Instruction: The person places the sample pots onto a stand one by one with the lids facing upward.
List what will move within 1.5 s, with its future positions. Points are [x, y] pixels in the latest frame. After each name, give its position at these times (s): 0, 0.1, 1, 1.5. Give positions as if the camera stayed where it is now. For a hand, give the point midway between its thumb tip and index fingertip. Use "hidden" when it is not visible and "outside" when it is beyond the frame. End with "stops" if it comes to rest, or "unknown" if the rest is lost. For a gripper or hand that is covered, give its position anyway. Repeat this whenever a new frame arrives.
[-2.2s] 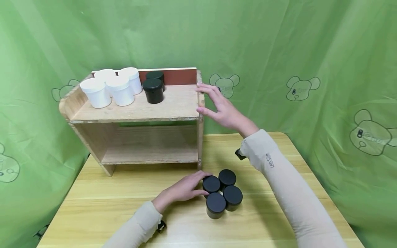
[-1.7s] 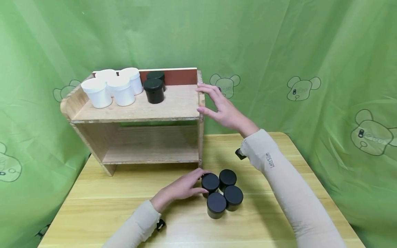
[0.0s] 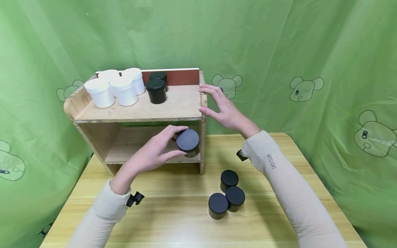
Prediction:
black lidded sample pot: [189, 143] [187, 140] [173, 110] [175, 91]
left hand: [196, 141] [194, 139] [179, 108] [182, 89]

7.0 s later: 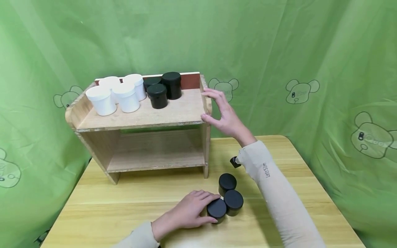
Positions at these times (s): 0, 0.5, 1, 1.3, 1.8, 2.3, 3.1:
black lidded sample pot: [216, 210] [217, 210] [216, 209] [214, 202] [208, 179] [195, 149] [178, 99]
left hand: [229, 206] [229, 206] [229, 203] [227, 196] [220, 175] [207, 144] [189, 94]

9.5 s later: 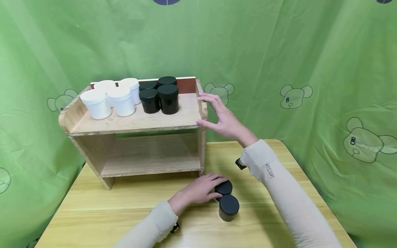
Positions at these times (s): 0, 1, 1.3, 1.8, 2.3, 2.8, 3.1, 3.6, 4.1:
black lidded sample pot: [223, 188] [222, 187] [219, 184] [213, 175] [204, 164] [195, 150] [193, 143] [190, 125] [188, 104]
left hand: [235, 186] [234, 183] [231, 181] [224, 172] [215, 160] [206, 147] [203, 140] [200, 120] [198, 99]

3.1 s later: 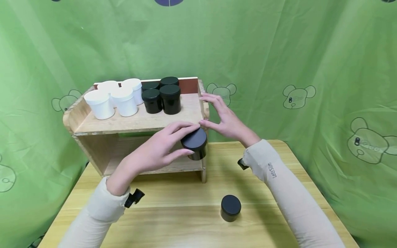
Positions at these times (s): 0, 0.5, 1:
black lidded sample pot: [195, 143] [191, 124] [189, 104]
left hand: [205, 140] [202, 120] [200, 99]

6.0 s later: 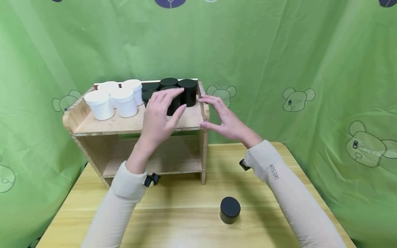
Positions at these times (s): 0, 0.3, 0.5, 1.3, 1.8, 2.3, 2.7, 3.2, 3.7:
black lidded sample pot: [230, 210] [230, 210] [230, 210] [230, 210] [230, 210] [229, 210] [226, 204] [221, 190] [209, 169]
left hand: [195, 98] [203, 137] [216, 163] [244, 205] [243, 206] [243, 205] [239, 200] [234, 186] [222, 165]

